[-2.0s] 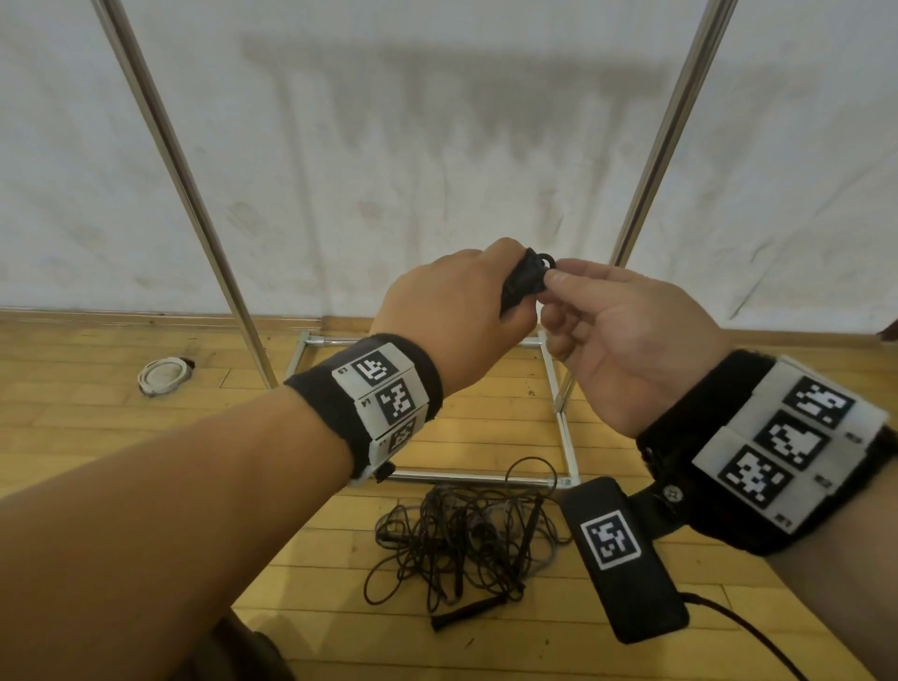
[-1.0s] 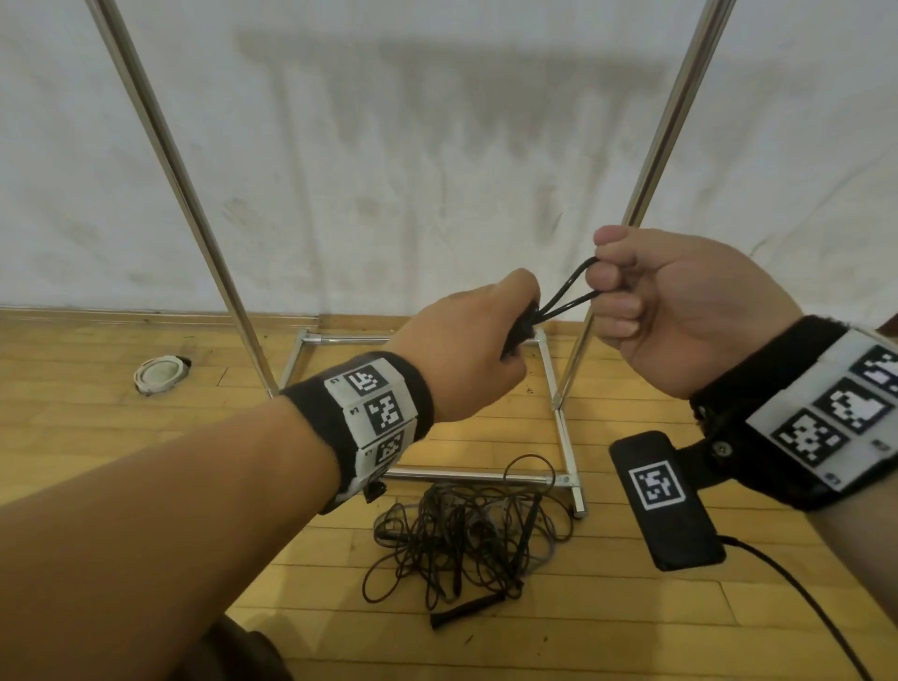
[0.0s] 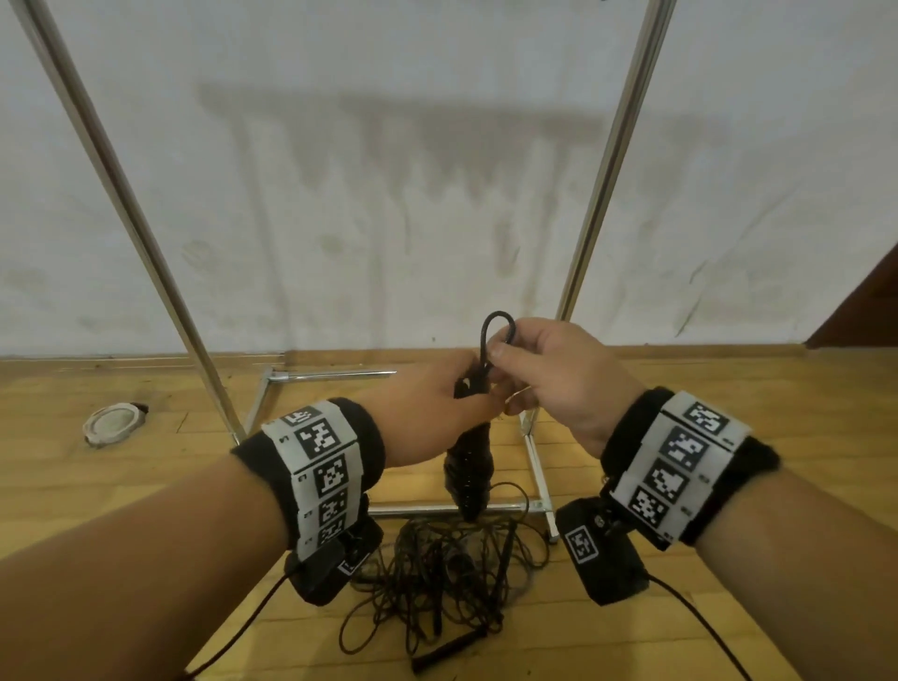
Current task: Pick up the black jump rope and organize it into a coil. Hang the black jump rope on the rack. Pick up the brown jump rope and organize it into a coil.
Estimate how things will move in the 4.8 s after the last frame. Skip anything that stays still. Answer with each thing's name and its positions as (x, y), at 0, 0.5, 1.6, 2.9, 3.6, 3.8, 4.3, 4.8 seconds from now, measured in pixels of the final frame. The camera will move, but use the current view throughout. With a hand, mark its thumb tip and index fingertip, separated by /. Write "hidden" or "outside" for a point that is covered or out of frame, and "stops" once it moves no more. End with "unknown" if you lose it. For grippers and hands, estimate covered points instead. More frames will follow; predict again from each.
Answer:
black jump rope: (470, 442) (421, 300) outside hidden hidden hidden hidden hidden
brown jump rope: (453, 601) (453, 601) (453, 601) (453, 601) (453, 601) (453, 529) (465, 513) (409, 507)
left hand: (502, 394)/(499, 392) (428, 203)/(433, 224) outside (425, 544)/(420, 551) (438, 646)/(437, 651) (442, 648)/(436, 655) (436, 633)/(422, 633) (391, 479)/(387, 495)
right hand: (492, 347)/(482, 360) (452, 185)/(444, 205) outside (475, 462)/(490, 476) (482, 593)/(494, 604) (490, 593)/(494, 598) (467, 586)/(451, 589) (428, 486)/(422, 498)

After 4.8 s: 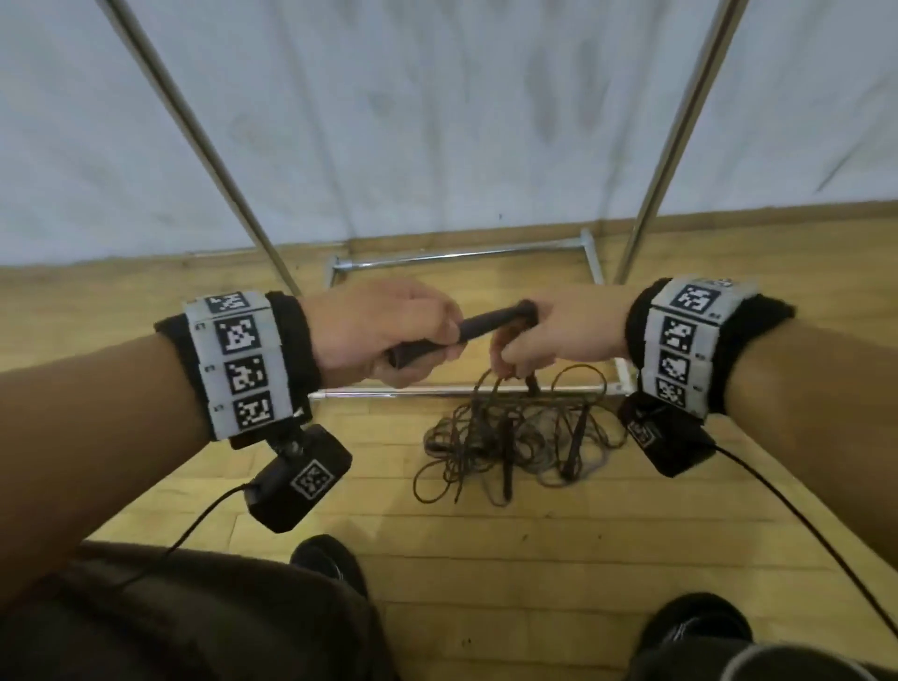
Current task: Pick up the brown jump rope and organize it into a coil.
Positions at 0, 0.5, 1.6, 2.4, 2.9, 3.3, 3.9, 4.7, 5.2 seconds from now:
brown jump rope: (480, 351) (500, 308) (507, 252) (482, 211) (498, 267) (450, 207) (479, 262) (476, 287) (477, 202)
left hand: (457, 336)/(453, 354) (540, 258)/(538, 263) (486, 188)/(514, 191) (320, 137)/(342, 160) (485, 160)/(518, 166) (403, 83)/(414, 125) (378, 137)/(403, 121) (476, 169)/(477, 207) (281, 79)/(310, 82)
right hand: (500, 352)/(493, 365) (516, 257)/(522, 300) (497, 250)/(514, 288) (673, 278)/(685, 307) (537, 97)/(548, 163) (571, 218)/(575, 259) (567, 158)/(578, 215) (508, 178)/(528, 230) (611, 295)/(632, 338)

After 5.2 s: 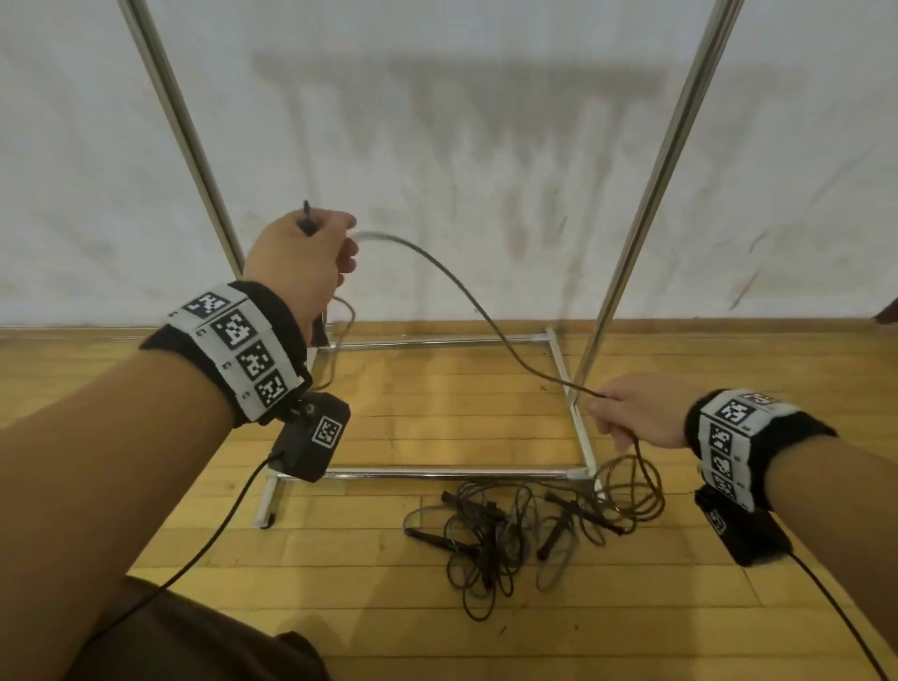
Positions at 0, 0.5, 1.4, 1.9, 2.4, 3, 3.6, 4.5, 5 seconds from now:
brown jump rope: (470, 309) (507, 392) (455, 333) (508, 401) (431, 336) (436, 313) (492, 401) (419, 394) (478, 402)
left hand: (338, 220)/(358, 223) (506, 330)/(520, 341) (329, 238)/(346, 237) (514, 336)/(521, 350) (410, 228)/(422, 248) (324, 237)/(343, 248) (516, 314)/(516, 342) (393, 275)/(406, 272) (510, 308)/(513, 330)
right hand: (583, 393)/(601, 429) (511, 290)/(525, 340) (588, 380)/(601, 412) (518, 309)/(524, 351) (559, 316)/(570, 357) (596, 374)/(608, 408) (530, 297)/(542, 346) (585, 347)/(600, 384) (539, 296)/(556, 345)

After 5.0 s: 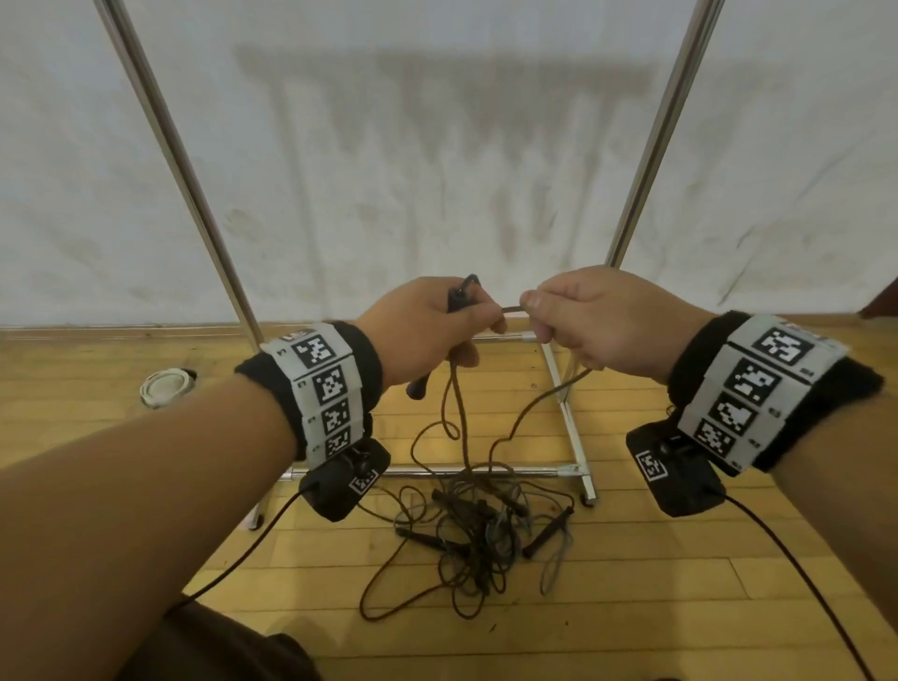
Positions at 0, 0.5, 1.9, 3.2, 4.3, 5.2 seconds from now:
brown jump rope: (463, 400) (405, 346) (467, 382) (441, 243) (497, 326) (515, 311)
left hand: (495, 305)/(498, 327) (374, 202)/(386, 224) (523, 359)/(501, 352) (353, 184)/(371, 195) (462, 261)/(498, 244) (494, 290)/(480, 294)
right hand: (523, 292)/(541, 341) (568, 342)/(579, 376) (572, 266)/(559, 290) (549, 315)/(549, 342) (475, 307)/(466, 327) (546, 279)/(539, 303)

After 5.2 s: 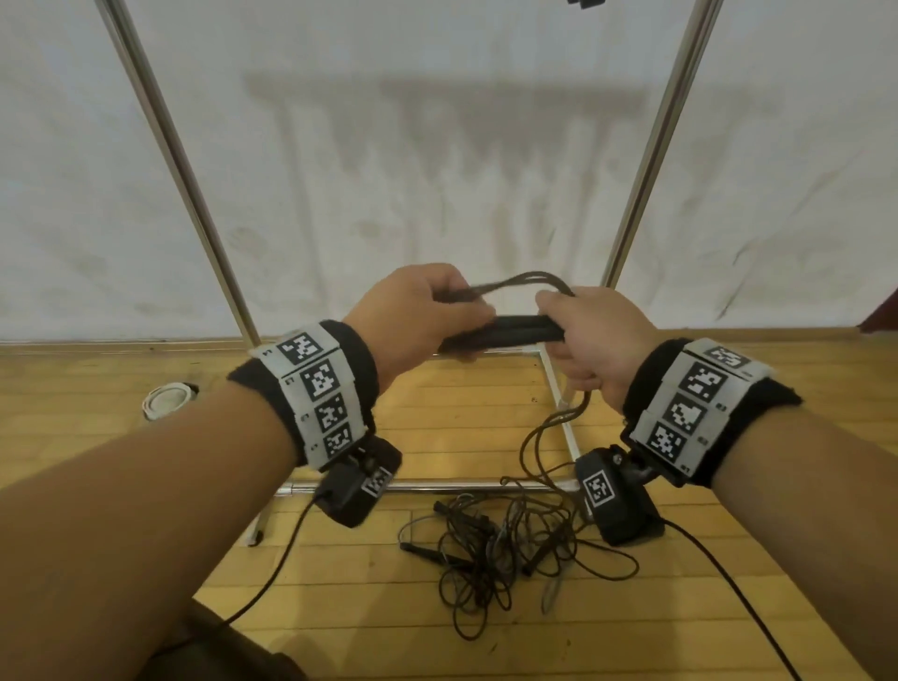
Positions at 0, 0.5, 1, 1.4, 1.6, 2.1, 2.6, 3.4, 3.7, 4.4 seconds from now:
brown jump rope: (512, 330) (481, 280) (482, 343) (520, 365) (495, 306) (361, 205) (466, 351) (490, 375) (493, 368) (502, 353)
left hand: (491, 309)/(478, 313) (460, 272)/(443, 273) (518, 334)/(518, 314) (528, 379)/(510, 387) (488, 298)/(474, 313) (343, 201)/(329, 207) (462, 354)/(453, 348) (451, 413)/(449, 401) (456, 405)/(459, 392) (479, 385)/(490, 377)
right hand: (542, 298)/(535, 322) (514, 317)/(527, 348) (538, 335)/(545, 358) (522, 348)/(528, 367) (519, 314)/(524, 342) (583, 358)/(587, 378) (579, 341)/(560, 310) (510, 368)/(499, 370) (527, 353)/(527, 371) (523, 333)/(518, 348)

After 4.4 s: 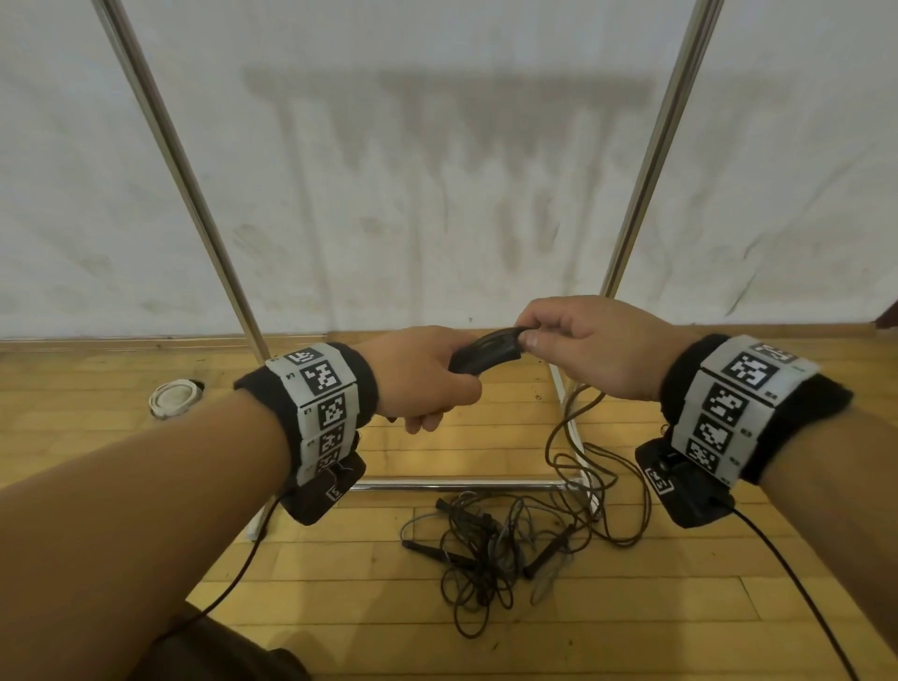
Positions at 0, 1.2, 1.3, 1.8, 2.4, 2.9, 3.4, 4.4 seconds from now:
brown jump rope: (498, 351) (549, 371) (545, 342) (484, 329) (550, 384) (543, 303) (490, 354) (500, 308)
left hand: (475, 384)/(486, 376) (525, 387)/(520, 380) (530, 362)/(519, 360) (445, 332)/(446, 326) (523, 394)/(524, 377) (522, 322)/(511, 323) (455, 352)/(464, 350) (476, 328)/(466, 337)
right hand: (519, 331)/(515, 346) (540, 298)/(539, 321) (537, 316)/(539, 345) (515, 347)/(526, 364) (549, 321)/(546, 340) (543, 291)/(533, 340) (482, 380)/(507, 404) (502, 361)/(503, 392)

